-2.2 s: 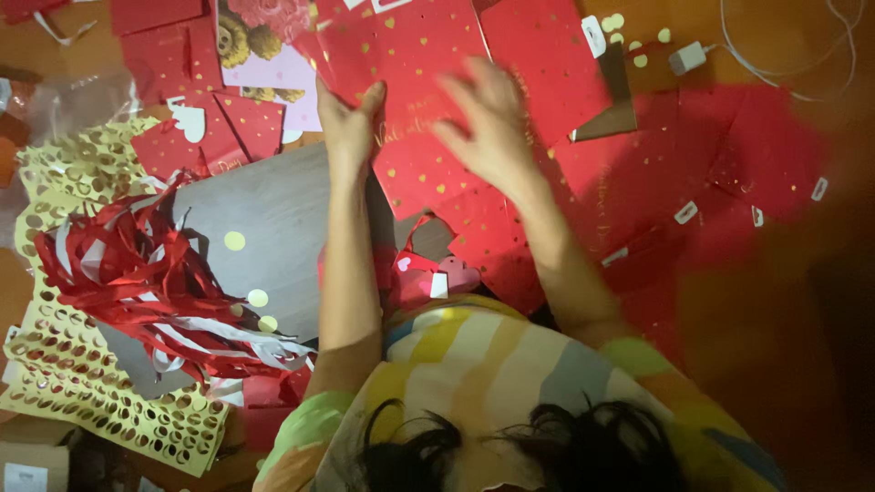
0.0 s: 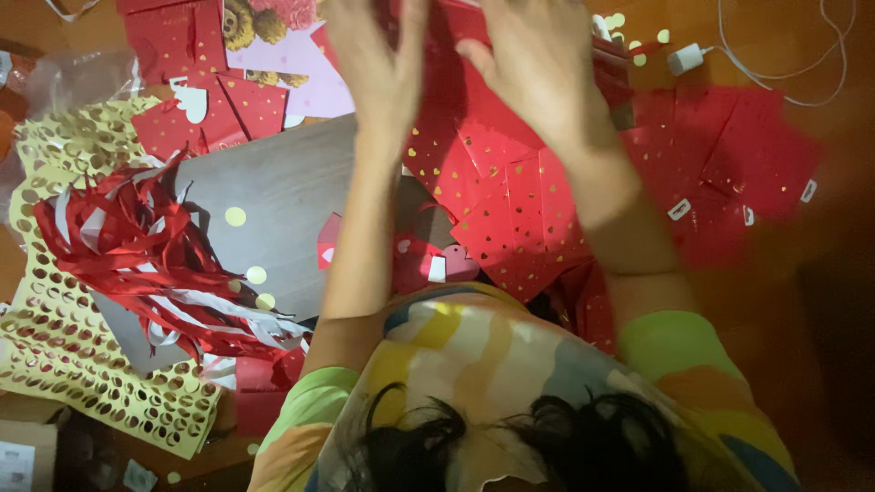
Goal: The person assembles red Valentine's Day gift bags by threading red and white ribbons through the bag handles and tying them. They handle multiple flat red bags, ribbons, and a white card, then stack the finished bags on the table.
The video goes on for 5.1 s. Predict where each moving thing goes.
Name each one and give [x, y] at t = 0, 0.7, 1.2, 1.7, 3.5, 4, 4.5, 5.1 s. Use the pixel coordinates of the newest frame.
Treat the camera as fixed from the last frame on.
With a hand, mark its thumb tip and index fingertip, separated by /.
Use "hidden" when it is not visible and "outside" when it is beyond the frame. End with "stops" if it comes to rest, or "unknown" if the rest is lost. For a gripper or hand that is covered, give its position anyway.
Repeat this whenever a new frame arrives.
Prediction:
stack of flat red gift bags: [472, 68] [496, 142] [491, 135] [508, 136] [477, 116] [475, 94] [478, 85] [483, 116]
red gift bag with gold hearts: hidden [506, 60] [468, 49] [502, 25] hidden hidden hidden hidden
left hand: [417, 8]/outside [476, 146]/[496, 110] [471, 135]/[470, 138] [492, 128]/[480, 129] [458, 120]/[460, 114] [463, 109]/[461, 98] [461, 94]/[465, 79] [471, 117]/[466, 103]
right hand: [464, 46]/outside [575, 26]/[587, 31] [488, 47]/[506, 9] [552, 26]/[543, 7] unknown

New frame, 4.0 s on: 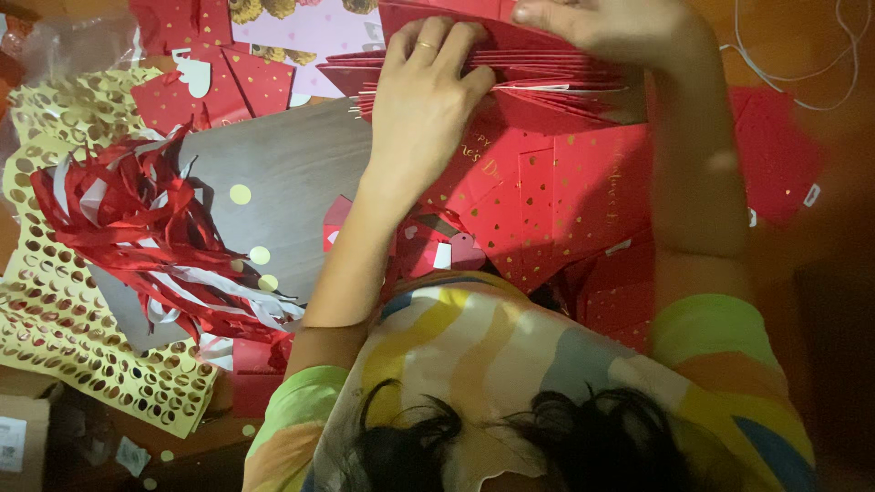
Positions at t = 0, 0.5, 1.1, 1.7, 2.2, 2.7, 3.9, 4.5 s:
stack of flat red gift bags: [489, 82] [492, 73] [495, 105] [499, 79] [503, 78] [490, 157] [489, 166] [510, 125]
red gift bag with gold hearts: hidden hidden hidden hidden hidden [521, 70] hidden [538, 69]
left hand: [477, 97]/[475, 85] [475, 81]/[480, 66] [483, 106]/[479, 91] [486, 96]/[480, 71] [487, 96]/[493, 21] [474, 173]/[475, 177] [480, 174]/[482, 163] [507, 118]/[505, 110]
right hand: [527, 15]/[529, 27] [549, 28]/[560, 29] outside/[565, 2] [549, 39]/[532, 19] [556, 45]/[546, 58] [534, 41]/[538, 41] unknown

